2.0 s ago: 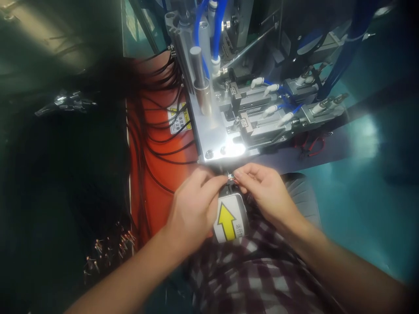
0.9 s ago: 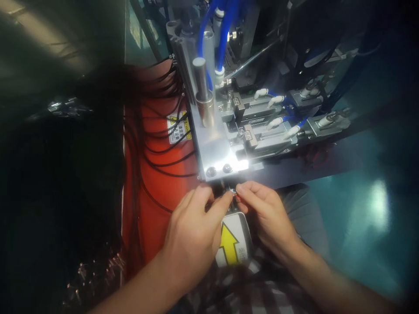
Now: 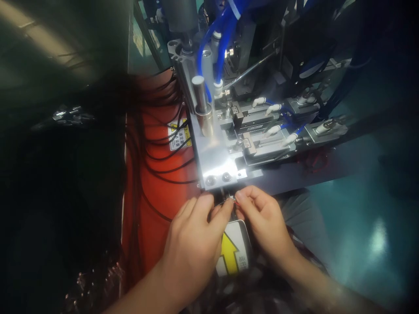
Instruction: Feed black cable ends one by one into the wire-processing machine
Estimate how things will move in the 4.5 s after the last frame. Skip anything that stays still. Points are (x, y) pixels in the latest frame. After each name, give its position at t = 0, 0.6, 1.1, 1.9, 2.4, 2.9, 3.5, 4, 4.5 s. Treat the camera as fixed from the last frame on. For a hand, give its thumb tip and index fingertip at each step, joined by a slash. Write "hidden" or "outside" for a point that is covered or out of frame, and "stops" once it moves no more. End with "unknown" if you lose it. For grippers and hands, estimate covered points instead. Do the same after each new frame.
right hand: (234, 191)/(241, 207) (236, 192)/(238, 206) (235, 192)/(241, 206) (239, 197)/(241, 208) (240, 198)/(241, 207) (241, 201)/(241, 208) (245, 197)/(240, 202) (233, 198)/(234, 204) (236, 194)/(238, 202)

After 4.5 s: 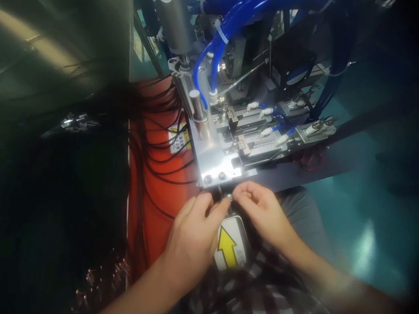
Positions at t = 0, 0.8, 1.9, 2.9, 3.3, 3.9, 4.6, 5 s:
black cable with stripped ends: (220, 200) (223, 201) (220, 200) (215, 203) (215, 201) (215, 202) (192, 212) (190, 214)
left hand: (216, 213)/(227, 199) (209, 213)/(222, 202) (204, 214)/(213, 205) (197, 213)/(206, 206) (195, 213)/(205, 207) (197, 212)/(204, 205) (180, 216)/(184, 212) (168, 221)/(183, 215)
right hand: (233, 192)/(235, 199) (235, 190)/(238, 203) (235, 193)/(237, 203) (236, 191)/(236, 201) (239, 186)/(236, 199) (237, 193)/(240, 204) (233, 193)/(237, 205) (232, 195)/(238, 208)

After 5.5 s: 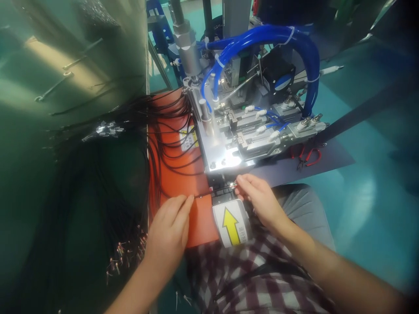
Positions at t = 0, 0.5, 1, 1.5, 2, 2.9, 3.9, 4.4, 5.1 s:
black cable with stripped ends: (199, 196) (201, 194) (200, 194) (201, 195) (200, 194) (202, 194) (190, 177) (190, 179) (189, 180)
left hand: (182, 212)/(193, 198) (182, 210)/(198, 192) (183, 211)/(197, 194) (184, 211)/(197, 194) (183, 211)/(196, 194) (184, 208)/(194, 197) (180, 196)/(191, 180) (178, 192)/(191, 178) (174, 189)/(190, 173)
right hand: (235, 178)/(238, 190) (247, 182)/(239, 184) (233, 195)/(235, 196) (242, 175)/(241, 191) (237, 178)/(241, 191) (239, 179)/(242, 192) (279, 232)/(284, 246) (277, 246)/(283, 258) (206, 305)/(208, 293)

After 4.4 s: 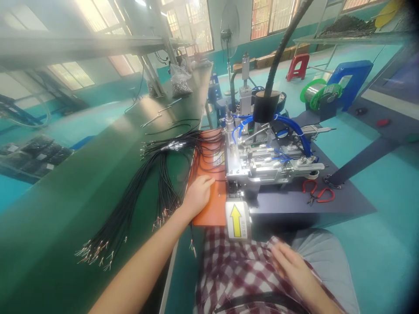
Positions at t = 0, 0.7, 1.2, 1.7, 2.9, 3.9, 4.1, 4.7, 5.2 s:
black cable with stripped ends: (216, 181) (215, 181) (211, 180) (207, 179) (219, 209) (225, 200) (224, 203) (238, 191) (237, 192)
left hand: (207, 186)/(216, 180) (205, 184)/(216, 177) (203, 182)/(216, 173) (198, 175)/(210, 172) (210, 206)/(218, 207) (221, 197)/(222, 195) (220, 208)/(217, 217) (238, 192)/(239, 198) (236, 193)/(238, 199)
right hand: (270, 244)/(277, 264) (209, 263)/(211, 262) (187, 256)/(195, 261) (206, 240)/(209, 253) (224, 223)/(223, 216) (233, 204)/(235, 202) (236, 204)/(238, 202) (245, 192)/(245, 193) (240, 191)/(241, 195)

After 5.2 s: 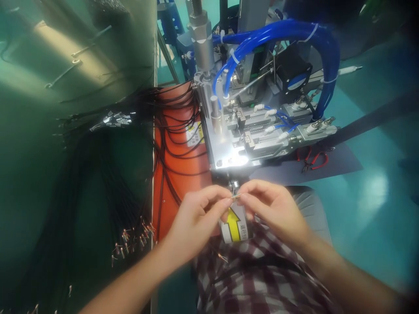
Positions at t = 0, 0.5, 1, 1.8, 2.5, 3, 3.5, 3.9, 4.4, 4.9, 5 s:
black cable with stripped ends: (232, 198) (237, 212) (232, 203) (234, 202) (233, 203) (226, 200) (230, 202) (230, 204) (233, 208) (232, 205) (231, 204)
left hand: (232, 202)/(236, 209) (238, 217)/(239, 221) (237, 208)/(230, 210) (238, 206)/(231, 206) (233, 203)/(230, 205) (226, 200)/(224, 206) (230, 203)/(226, 212) (231, 202)/(224, 212) (237, 208)/(230, 217) (232, 205)/(232, 213) (230, 204)/(230, 212)
right hand: (238, 197)/(239, 202) (239, 202)/(240, 211) (242, 188)/(237, 192) (242, 197)/(237, 200) (237, 208)/(234, 216) (232, 208)/(227, 214) (235, 200)/(233, 204) (233, 204)/(232, 207) (234, 201)/(236, 209) (239, 200)/(238, 207) (240, 198)/(236, 201)

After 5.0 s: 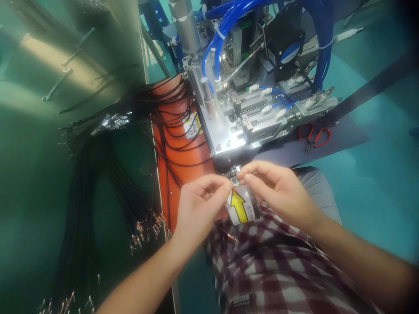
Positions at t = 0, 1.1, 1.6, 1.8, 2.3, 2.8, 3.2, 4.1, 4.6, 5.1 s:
black cable with stripped ends: (233, 185) (228, 182) (228, 182) (228, 183) (224, 180) (221, 182) (224, 182) (230, 185) stops
left hand: (232, 184)/(233, 192) (228, 181)/(227, 192) (228, 180)/(226, 185) (226, 180)/(226, 188) (225, 179)/(222, 189) (219, 177)/(218, 185) (227, 180)/(225, 181) (235, 186)/(232, 195) (234, 189)/(233, 195) (234, 192)/(234, 196)
right hand: (241, 178)/(238, 182) (230, 184)/(234, 189) (232, 184)/(236, 191) (232, 184)/(236, 192) (227, 183)/(231, 183) (221, 182)/(229, 186) (225, 179)/(234, 187) (235, 179)/(238, 188) (230, 185)/(239, 188) (231, 186)/(238, 190)

